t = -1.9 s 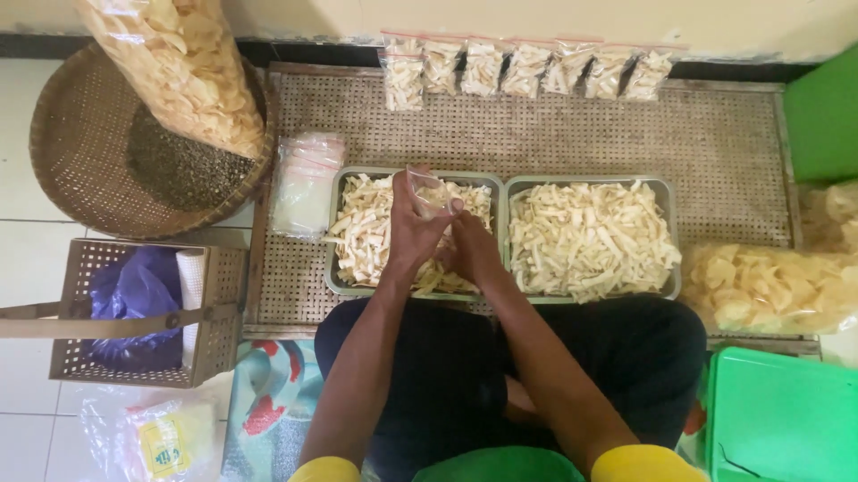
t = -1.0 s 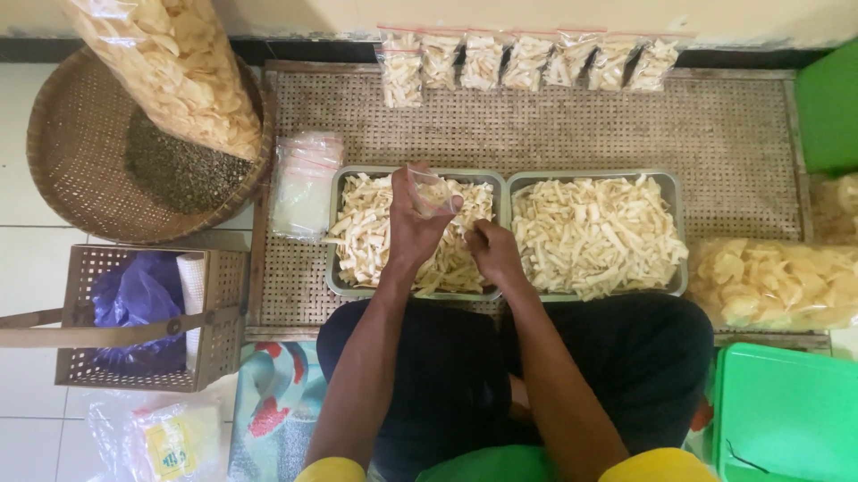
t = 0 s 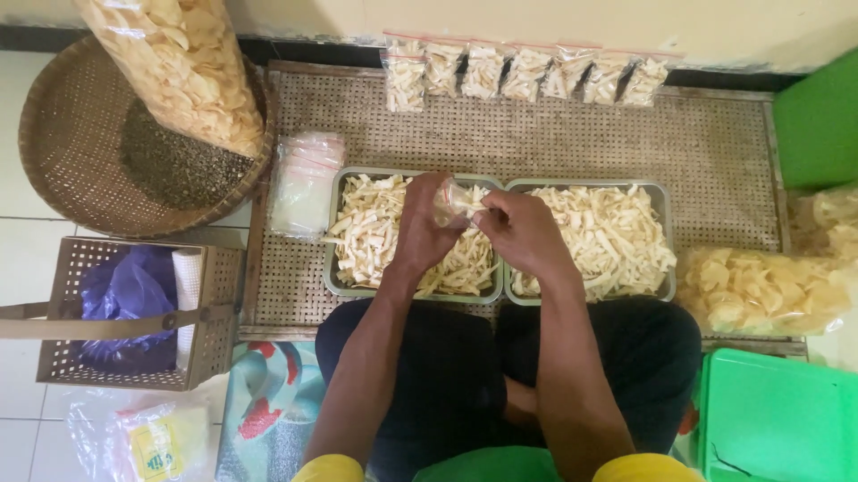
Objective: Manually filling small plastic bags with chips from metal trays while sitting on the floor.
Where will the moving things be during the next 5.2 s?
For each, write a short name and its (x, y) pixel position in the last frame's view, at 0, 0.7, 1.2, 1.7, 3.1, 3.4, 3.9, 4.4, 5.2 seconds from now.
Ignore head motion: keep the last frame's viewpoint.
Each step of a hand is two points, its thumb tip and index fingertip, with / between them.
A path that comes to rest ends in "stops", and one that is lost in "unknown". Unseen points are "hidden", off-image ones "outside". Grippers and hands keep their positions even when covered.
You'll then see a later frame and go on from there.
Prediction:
small clear zip bag: (454, 204) (469, 212) (471, 213) (499, 213) (546, 210) (526, 212) (512, 214) (514, 221) (521, 221)
pale chip stick: hidden hidden hidden hidden hidden (449, 176) (478, 211) hidden hidden
left hand: (471, 218)/(451, 176) (484, 236)/(470, 188) (495, 241)/(472, 186) (485, 230)/(486, 218) (383, 200)/(385, 196) (443, 190)/(438, 182) (504, 210)/(501, 206) (509, 209)/(500, 211) (515, 201)/(509, 200)
right hand: (479, 217)/(480, 212) (492, 226)/(485, 230) (493, 205)/(484, 202) (522, 196)/(519, 193) (565, 198)/(560, 198) (542, 200)/(538, 199) (522, 203)/(519, 205) (518, 206)/(520, 207) (526, 206)/(525, 207)

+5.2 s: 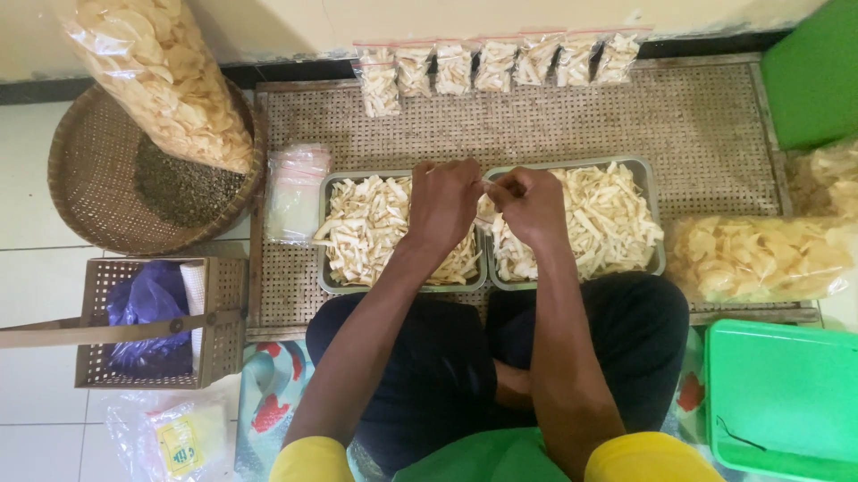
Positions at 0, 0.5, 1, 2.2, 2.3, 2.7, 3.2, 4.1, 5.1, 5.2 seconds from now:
small clear zip bag: (488, 206) (487, 204) (488, 208) (483, 217) (486, 219) (493, 217) (494, 221) (493, 221) (480, 227) (478, 227)
pinch of pale chip sticks: hidden hidden hidden (472, 166) (478, 173) (487, 188) hidden hidden hidden hidden
left hand: (481, 188)/(475, 188) (437, 177)/(429, 163) (390, 239)/(393, 208) (466, 177)/(464, 174) (471, 182)/(471, 181) (484, 202)/(485, 195) (484, 216)/(489, 211) (475, 231)/(488, 226) (461, 230)/(460, 230) (458, 230)/(456, 230)
right hand: (490, 192)/(491, 193) (501, 194)/(499, 193) (506, 198)/(504, 197) (499, 212)/(499, 207) (502, 209)/(501, 207) (506, 206)/(501, 206) (504, 206)/(500, 207) (498, 206)/(495, 207) (490, 218)/(487, 219) (489, 219)/(485, 220)

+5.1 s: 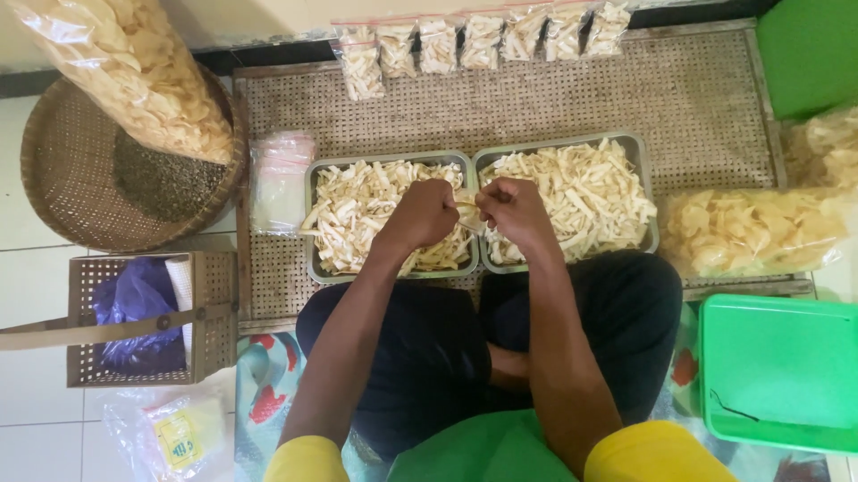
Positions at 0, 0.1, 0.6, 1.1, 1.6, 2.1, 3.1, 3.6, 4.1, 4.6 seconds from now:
small clear zip bag: (469, 210) (468, 211) (472, 216) (475, 210) (474, 207) (475, 208) (481, 197) (470, 183) (484, 181) (503, 187)
left hand: (451, 214)/(450, 215) (447, 214)/(446, 214) (462, 216)/(465, 190) (460, 185)/(474, 169) (475, 187)/(476, 152) (460, 201)/(460, 191) (461, 203)/(459, 192) (428, 172)/(438, 180) (396, 235)/(411, 201) (392, 226)/(401, 217)
right hand: (479, 200)/(476, 202) (478, 202)/(475, 203) (467, 204)/(469, 207) (477, 197)/(476, 201) (483, 192)/(485, 196) (486, 195)/(483, 195) (512, 179)/(504, 176) (504, 164)/(498, 164) (512, 165)/(504, 167) (523, 173)/(518, 173)

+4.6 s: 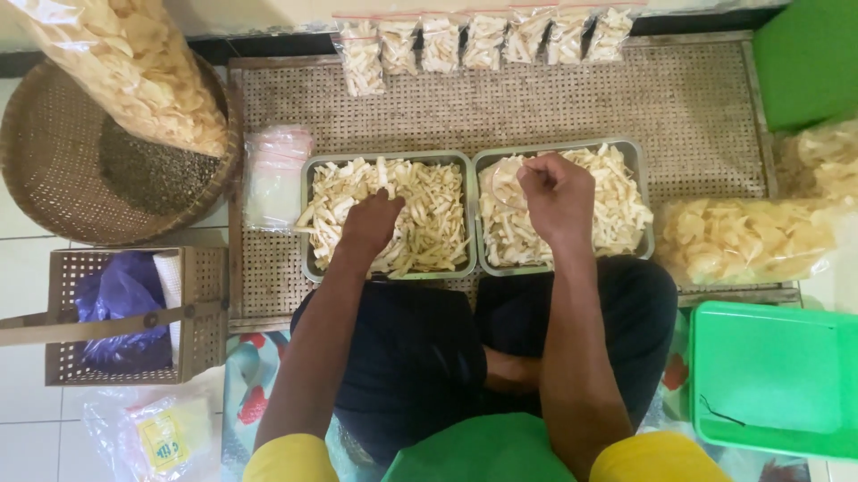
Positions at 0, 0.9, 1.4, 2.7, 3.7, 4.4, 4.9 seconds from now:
small clear zip bag: (504, 185) (457, 207) (466, 208) (473, 202) (480, 200) (469, 195) (464, 194)
pale chip stick: (382, 175) (427, 156) hidden hidden hidden hidden hidden
left hand: (388, 222)/(397, 212) (424, 158)/(422, 155) (457, 195)/(459, 190) (462, 185)/(463, 181) (434, 189)/(435, 175) (451, 204)/(442, 205) (435, 191)/(437, 201)
right hand: (524, 171)/(519, 171) (471, 197)/(466, 202) (477, 195)/(472, 196) (488, 187)/(482, 188) (497, 190)/(489, 187) (503, 183)/(500, 175) (494, 188)/(489, 188)

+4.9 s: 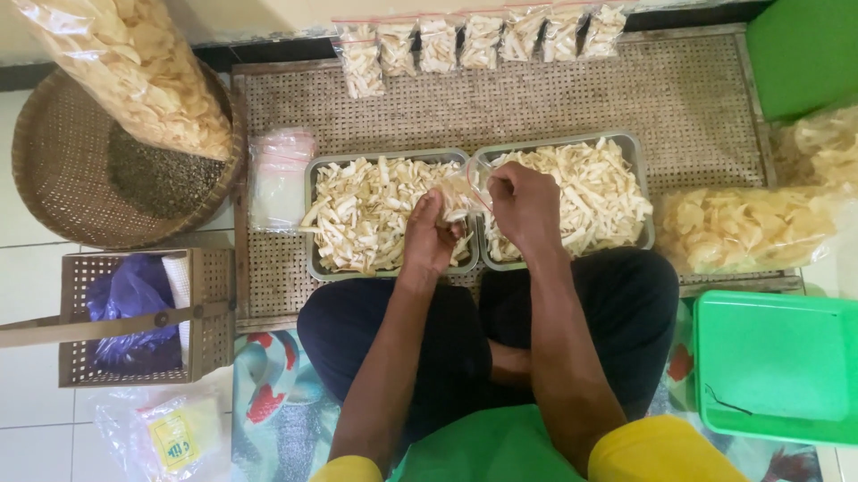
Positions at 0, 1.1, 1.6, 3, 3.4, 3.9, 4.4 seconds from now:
small clear zip bag: (464, 191) (515, 179) (511, 184) (493, 194) (491, 193) (493, 193) (510, 192)
left hand: (435, 189)/(437, 199) (386, 204)/(387, 194) (375, 200)/(376, 196) (486, 183)/(491, 181) (480, 180)/(490, 174) (494, 214)/(459, 137) (491, 209)/(478, 203)
right hand: (493, 184)/(487, 184) (535, 175)/(528, 175) (527, 180)/(521, 179) (502, 184)/(498, 183) (503, 184)/(499, 187) (511, 181)/(504, 184) (536, 175)/(527, 175)

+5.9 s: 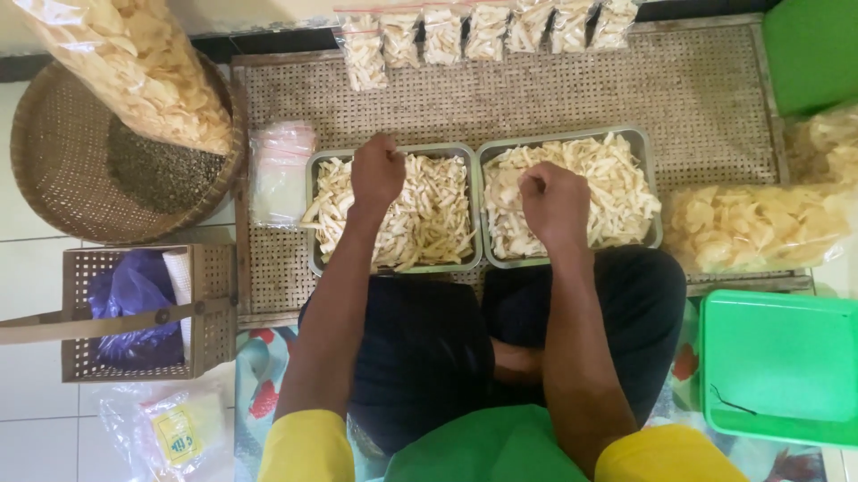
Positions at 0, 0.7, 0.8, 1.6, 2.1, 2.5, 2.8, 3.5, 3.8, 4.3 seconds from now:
small clear zip bag: (507, 194) (512, 188) (512, 188) (498, 191) (501, 191) (502, 191) (502, 194) (482, 197) (484, 199) (485, 206)
pale chip stick: hidden hidden hidden hidden hidden hidden hidden (464, 174) (474, 182) (487, 193)
left hand: (398, 155)/(395, 153) (393, 193)/(392, 174) (393, 193)/(390, 174) (480, 190)/(498, 147) (425, 182)/(425, 162) (416, 216)/(419, 198) (407, 209)/(414, 199) (463, 185)/(455, 182) (466, 195)/(462, 193) (477, 193)/(473, 190)
right hand: (524, 183)/(522, 185) (533, 179)/(530, 182) (533, 180)/(530, 183) (508, 187)/(510, 185) (521, 184)/(516, 183) (522, 186)/(517, 184) (522, 188)/(517, 187) (493, 193)/(495, 193) stops

